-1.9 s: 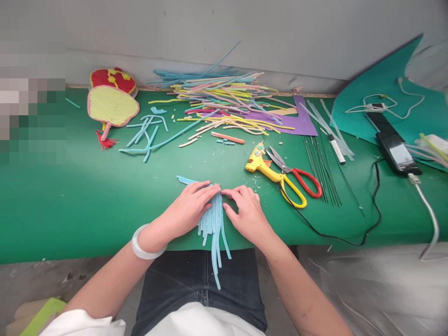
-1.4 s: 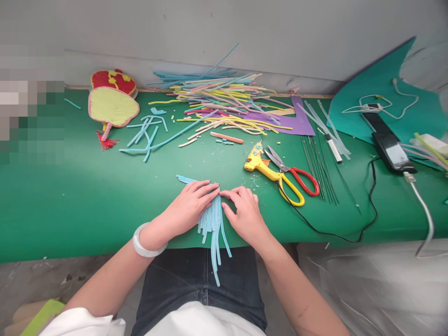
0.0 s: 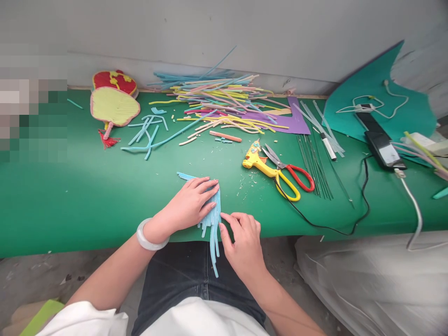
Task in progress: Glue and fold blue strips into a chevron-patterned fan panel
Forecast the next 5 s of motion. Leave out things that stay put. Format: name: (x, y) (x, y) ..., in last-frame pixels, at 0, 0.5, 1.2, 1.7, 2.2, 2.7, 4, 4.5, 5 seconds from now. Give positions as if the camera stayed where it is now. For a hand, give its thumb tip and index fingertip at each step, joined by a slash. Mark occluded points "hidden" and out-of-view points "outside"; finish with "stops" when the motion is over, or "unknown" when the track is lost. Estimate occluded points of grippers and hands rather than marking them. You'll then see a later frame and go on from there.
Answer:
left hand: (215, 204)/(221, 190) (217, 209)/(222, 188) (216, 210)/(222, 189) (217, 212)/(221, 188) stops

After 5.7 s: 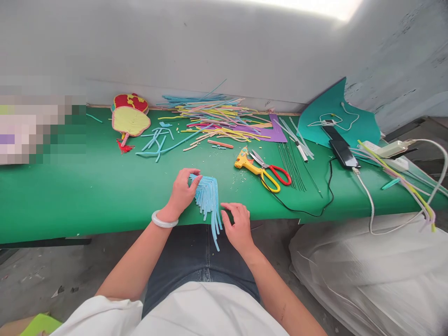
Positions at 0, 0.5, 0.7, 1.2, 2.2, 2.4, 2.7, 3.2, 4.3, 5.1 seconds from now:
left hand: (200, 176)/(200, 173) (204, 179)/(207, 180) (209, 186)/(217, 178) (216, 193)/(222, 181) (210, 185)/(215, 176) (211, 185)/(215, 175) (189, 176)/(202, 168) (219, 208)/(217, 189) (216, 233)/(223, 228) (213, 233)/(216, 229)
right hand: (224, 212)/(221, 206) (224, 212)/(221, 206) (224, 212)/(221, 206) (224, 212)/(221, 206) (224, 212)/(221, 206) (224, 212)/(221, 206) (224, 212)/(221, 206) (224, 212)/(221, 206) (211, 178)/(209, 177) (209, 175)/(212, 180)

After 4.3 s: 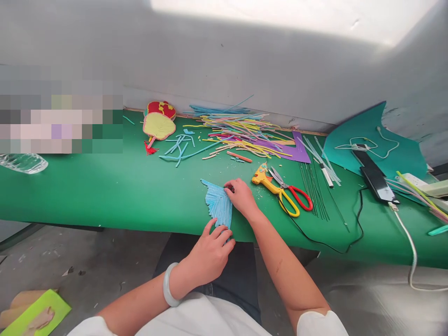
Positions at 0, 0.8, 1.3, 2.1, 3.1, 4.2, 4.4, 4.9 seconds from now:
blue chevron pipe-cleaner panel: (218, 204) (219, 205) (219, 204) (237, 162) (216, 200) (216, 200) (216, 200) (220, 200)
left hand: (227, 249)/(234, 245) (224, 249)/(227, 246) (225, 250)/(231, 244) (230, 264)/(242, 259) (203, 212)/(202, 192) (217, 212)/(214, 190) (218, 213)/(216, 192) (222, 208)/(218, 189)
right hand: (226, 189)/(224, 188) (225, 187)/(227, 192) (220, 192)/(226, 194) (253, 165)/(251, 165) (232, 210)/(230, 194) (219, 211)/(219, 190) (216, 212)/(216, 191) (251, 199)/(248, 178)

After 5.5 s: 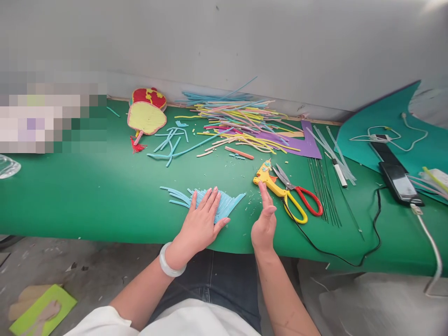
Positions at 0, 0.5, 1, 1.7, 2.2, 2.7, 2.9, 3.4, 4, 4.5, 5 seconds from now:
short blue pipe-cleaner piece: hidden hidden hidden hidden (236, 154) (223, 167) (222, 168) (224, 166) (223, 169) stops
left hand: (228, 219)/(222, 194) (198, 219)/(200, 208) (196, 210)/(198, 199) (198, 148)/(197, 145) (211, 158)/(212, 151) (220, 167)/(220, 170) (220, 168)/(220, 171) (218, 166)/(219, 160) (221, 166)/(220, 170) (222, 164)/(219, 170) (224, 164)/(219, 172)
right hand: (273, 209)/(261, 184) (238, 200)/(232, 192) (240, 201)/(239, 198) (243, 151)/(239, 153) (240, 158)/(237, 156) (226, 168)/(223, 166) (226, 169)/(223, 170) (231, 166)/(228, 168) (226, 171)/(223, 171) stops

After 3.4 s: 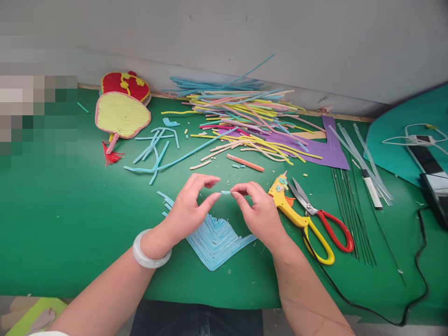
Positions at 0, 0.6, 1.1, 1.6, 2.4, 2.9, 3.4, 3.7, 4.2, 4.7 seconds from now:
short blue pipe-cleaner piece: (226, 192) (224, 197) (222, 200) (221, 203) (223, 200) (222, 208) (220, 210) (218, 217) stops
left hand: (217, 193)/(219, 184) (222, 195)/(220, 199) (223, 194)/(218, 200) (227, 197)/(219, 203) (223, 194)/(217, 200) (225, 201)/(219, 208) (220, 195)/(216, 197) (217, 192)/(214, 192) (218, 193)/(216, 194) (215, 213)/(215, 215)
right hand: (235, 192)/(231, 195) (228, 200)/(225, 200) (227, 204)/(225, 203) (225, 206)/(224, 209) (225, 203)/(224, 199) (224, 205)/(226, 211) (226, 208)/(225, 212) (223, 213)/(223, 218) stops

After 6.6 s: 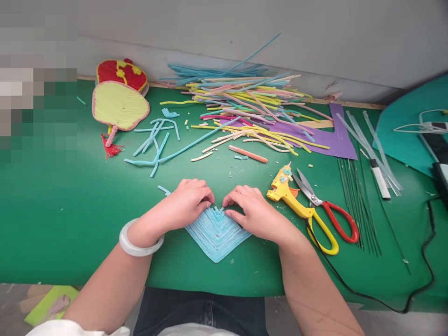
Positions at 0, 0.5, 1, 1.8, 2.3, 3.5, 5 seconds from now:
short blue pipe-cleaner piece: (218, 213) (218, 211) (221, 206) (239, 180) (224, 190) (241, 174) (238, 181)
long blue pipe cleaner: (183, 149) (183, 149) (183, 149) (183, 149) (183, 149) (183, 149) (214, 143)
left hand: (209, 201)/(213, 207) (209, 203)/(214, 210) (209, 200)/(213, 208) (194, 177)/(204, 171) (223, 192)/(223, 193) (209, 177)/(203, 184) (183, 162)/(184, 163)
right hand: (228, 212)/(225, 209) (227, 206)/(223, 210) (233, 202)/(229, 209) (248, 184)/(244, 185) (233, 192)/(229, 195) (248, 177)/(248, 184) (241, 174)/(234, 172)

